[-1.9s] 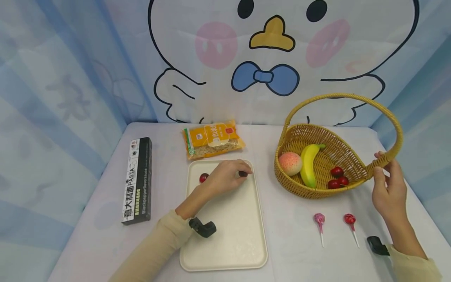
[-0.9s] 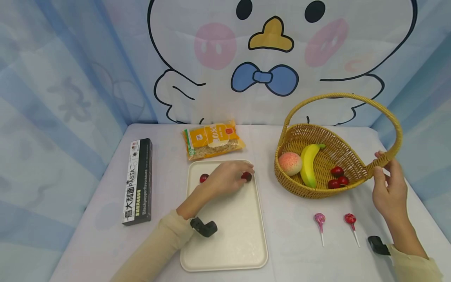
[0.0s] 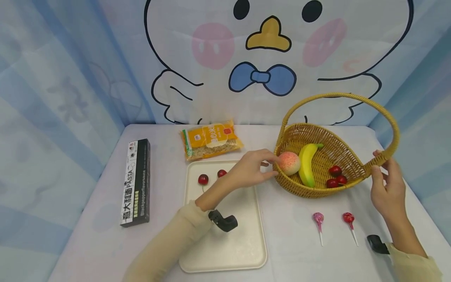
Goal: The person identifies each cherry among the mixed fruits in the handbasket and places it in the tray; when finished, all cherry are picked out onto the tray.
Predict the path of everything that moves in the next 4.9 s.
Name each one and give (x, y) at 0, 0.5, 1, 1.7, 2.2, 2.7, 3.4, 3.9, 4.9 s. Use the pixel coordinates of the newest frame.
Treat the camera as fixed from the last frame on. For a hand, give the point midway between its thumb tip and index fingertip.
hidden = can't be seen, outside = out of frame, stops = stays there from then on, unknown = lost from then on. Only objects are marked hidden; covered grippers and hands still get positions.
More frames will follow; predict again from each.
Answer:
red cherry: (331, 183) (331, 183) (331, 183) (331, 183) (331, 183) (331, 183) hidden hidden (309, 166)
left hand: (280, 169) (294, 169) (314, 168) (338, 177) (352, 172) (361, 172) (349, 181) (344, 175) (318, 171)

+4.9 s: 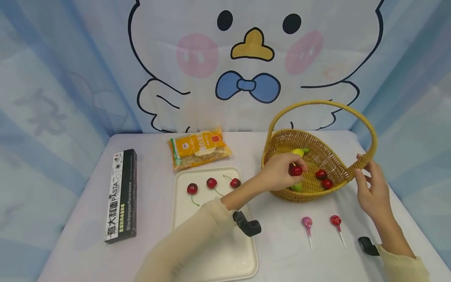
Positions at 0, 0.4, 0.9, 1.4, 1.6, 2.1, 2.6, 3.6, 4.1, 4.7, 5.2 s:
red cherry: (296, 170) (287, 174) (272, 177) (247, 178) (239, 181) (205, 185) (191, 196) (189, 210) (191, 211) hidden hidden
left hand: (304, 175) (296, 179) (279, 181) (257, 181) (249, 183) (217, 186) (202, 196) (199, 211) (202, 211) (215, 199) (236, 188)

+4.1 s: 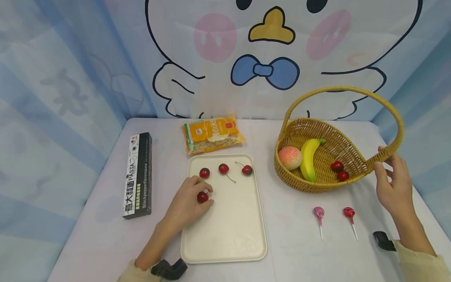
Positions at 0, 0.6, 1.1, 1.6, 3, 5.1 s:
left hand: (214, 197) (226, 186) (248, 177) (277, 169) (342, 169) (355, 167)

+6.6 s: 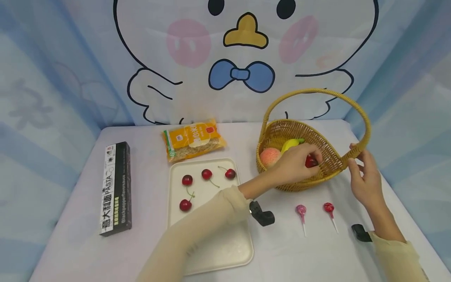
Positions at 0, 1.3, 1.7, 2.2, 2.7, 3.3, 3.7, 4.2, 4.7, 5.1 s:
red cherry: (311, 161) (262, 169) (241, 173) (222, 181) (216, 191) (216, 195) stops
left hand: (318, 165) (271, 174) (249, 177) (231, 185) (225, 195) (225, 198) (229, 194) (236, 186) (245, 173) (261, 168)

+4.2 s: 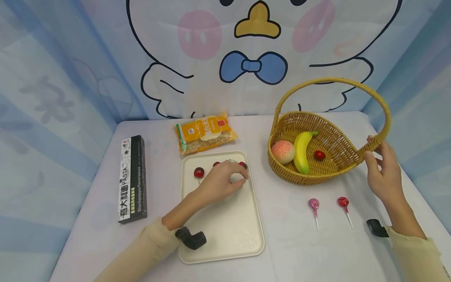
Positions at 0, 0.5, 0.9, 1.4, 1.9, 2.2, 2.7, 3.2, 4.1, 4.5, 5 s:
left hand: (247, 180) (256, 166) (272, 162) (294, 160) (317, 155) (324, 151) (337, 148) (341, 148) (325, 158) (325, 157) (327, 153)

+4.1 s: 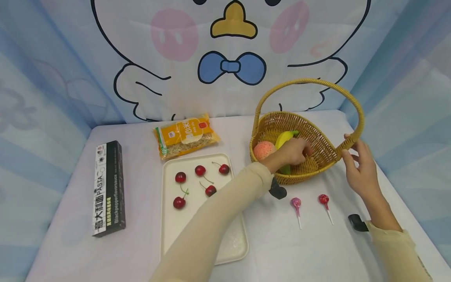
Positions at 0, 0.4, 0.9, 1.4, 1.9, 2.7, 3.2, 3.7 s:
red cherry: (306, 152) (305, 151) (302, 149) (300, 148) (285, 150) (257, 156) (242, 162) (229, 178)
left hand: (306, 156) (306, 156) (307, 152) (306, 151) (290, 153) (261, 158) (247, 163) (233, 179)

